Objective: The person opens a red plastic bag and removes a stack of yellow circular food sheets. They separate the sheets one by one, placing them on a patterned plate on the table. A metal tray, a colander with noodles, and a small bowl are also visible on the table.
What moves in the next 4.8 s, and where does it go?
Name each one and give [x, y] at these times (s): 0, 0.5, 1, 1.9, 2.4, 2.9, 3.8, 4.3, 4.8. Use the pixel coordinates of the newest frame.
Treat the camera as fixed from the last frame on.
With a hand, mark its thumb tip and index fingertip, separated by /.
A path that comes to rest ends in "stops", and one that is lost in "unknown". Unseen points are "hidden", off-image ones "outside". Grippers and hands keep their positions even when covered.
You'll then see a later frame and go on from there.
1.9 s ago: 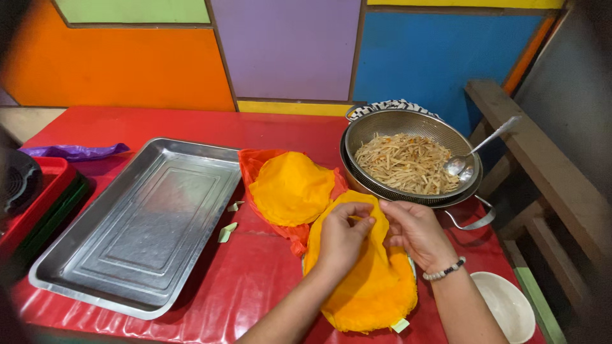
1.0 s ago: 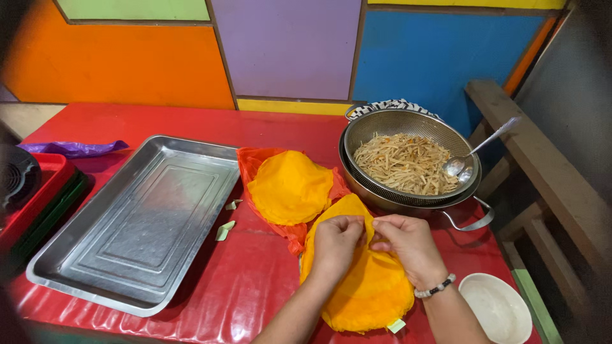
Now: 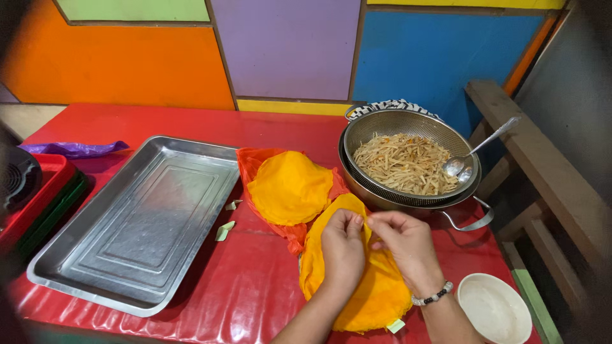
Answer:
thin yellow circular food sheet: [368, 253] [368, 252] [349, 222] [345, 228] [351, 238] [360, 236] [357, 239] [357, 238] [360, 245]
left hand: [358, 217]/[359, 224] [358, 213]/[359, 219] [346, 176]/[339, 181] [367, 246]/[362, 241] [359, 243]/[363, 235] [364, 254]/[359, 234] [361, 248]/[355, 233] [364, 243]/[358, 230] [363, 230]/[360, 231]
right hand: [374, 222]/[370, 219] [389, 216]/[383, 217] [380, 223]/[380, 197] [390, 233]/[391, 222] [379, 250]/[380, 238] [375, 259]/[373, 250] [374, 256]/[370, 249] [376, 248]/[372, 248] [369, 231]/[371, 221]

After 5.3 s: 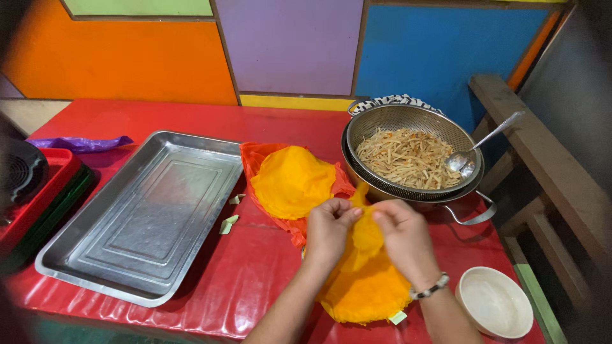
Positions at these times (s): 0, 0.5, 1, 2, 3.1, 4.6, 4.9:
thin yellow circular food sheet: [361, 239] [362, 238] [356, 245] [371, 222] [364, 216] [357, 218] [357, 216]
left hand: [358, 209]/[352, 210] [350, 209]/[350, 210] [359, 215]/[369, 207] [366, 189]/[353, 192] [355, 181]/[353, 175] [347, 179]/[347, 176] [345, 175]/[340, 172]
right hand: [377, 215]/[374, 211] [376, 208]/[370, 204] [361, 222]/[364, 181] [392, 174]/[385, 178] [371, 183]/[365, 178] [367, 180]/[363, 175] [368, 181]/[368, 177]

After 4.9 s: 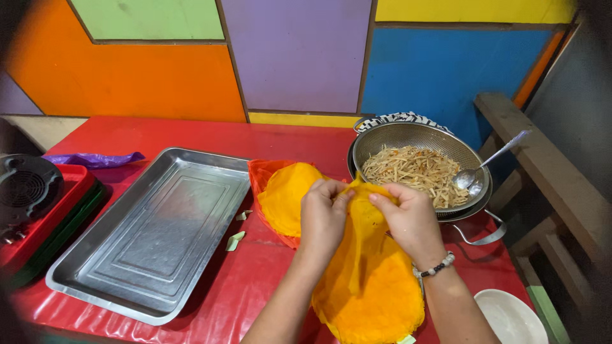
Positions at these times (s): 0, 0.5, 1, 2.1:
left hand: [349, 191]/[344, 189] [342, 191]/[343, 190] [349, 184]/[347, 184] [329, 166]/[325, 177]
right hand: [372, 198]/[372, 194] [381, 194]/[376, 188] [365, 192]/[360, 186] [380, 181]/[371, 188]

